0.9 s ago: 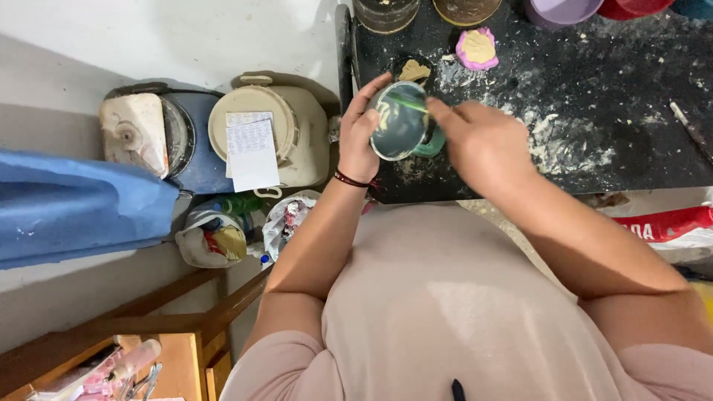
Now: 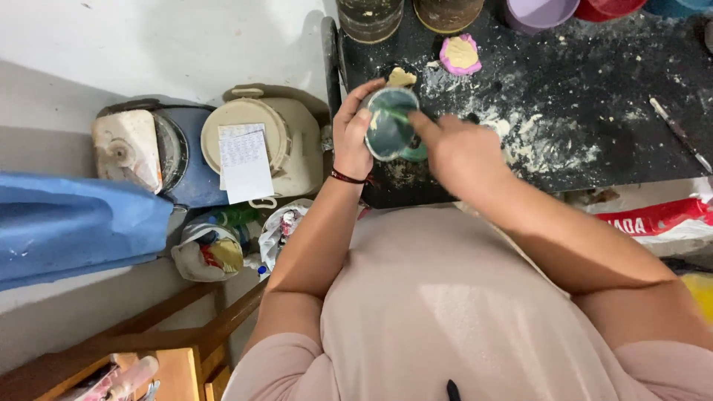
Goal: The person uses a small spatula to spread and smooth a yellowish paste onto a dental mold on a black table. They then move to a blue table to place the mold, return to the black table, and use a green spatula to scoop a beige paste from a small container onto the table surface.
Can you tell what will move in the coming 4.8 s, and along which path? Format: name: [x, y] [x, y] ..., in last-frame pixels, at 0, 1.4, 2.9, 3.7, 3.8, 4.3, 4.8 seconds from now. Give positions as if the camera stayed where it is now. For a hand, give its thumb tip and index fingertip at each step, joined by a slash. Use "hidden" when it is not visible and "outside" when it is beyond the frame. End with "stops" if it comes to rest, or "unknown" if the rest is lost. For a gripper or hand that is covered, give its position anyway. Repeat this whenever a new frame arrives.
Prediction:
gray-blue mixing bowl: [391, 124] [377, 108] [334, 146] [370, 128] [381, 125] [399, 124] [359, 129]
green spatula: [405, 118] [392, 153] [414, 81] [412, 115] [405, 132] [437, 118] [420, 71]
left hand: [368, 107]/[377, 83] [335, 112]/[357, 83] [311, 143]/[311, 125] [337, 115]/[349, 107] [345, 104]/[365, 100] [400, 116]/[388, 96] [334, 122]/[335, 113]
right hand: [432, 148]/[413, 136] [414, 167]/[396, 157] [438, 93]/[427, 74] [434, 125]/[415, 106] [438, 132]/[414, 123] [464, 136]/[453, 116] [444, 98]/[431, 67]

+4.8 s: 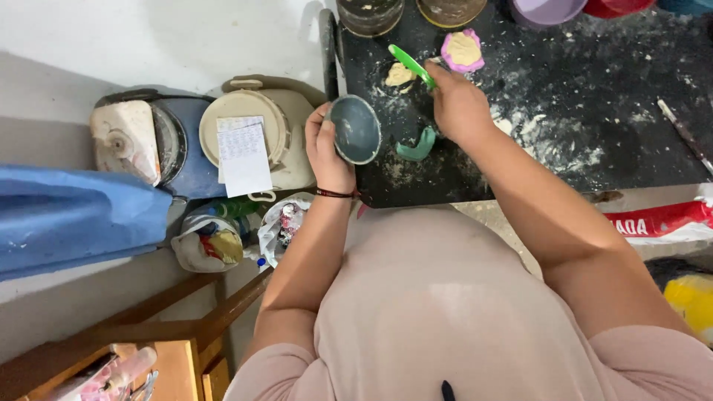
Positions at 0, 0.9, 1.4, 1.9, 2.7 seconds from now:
gray-blue mixing bowl: [353, 129] [538, 120] [583, 115] stops
green spatula: [418, 69] [622, 118] [597, 99] [599, 108] [599, 108]
green U-shaped dental mold: [419, 150] [419, 150] [419, 150] [416, 150] [398, 81]
left hand: [327, 122]/[329, 112] [512, 124]/[509, 104] [542, 142]/[530, 123] [384, 148]/[381, 138] [383, 66]/[381, 56]
right hand: [442, 97]/[429, 65] [594, 139]/[603, 130] [596, 118]/[605, 99] [440, 134]/[438, 122] [415, 71]/[421, 58]

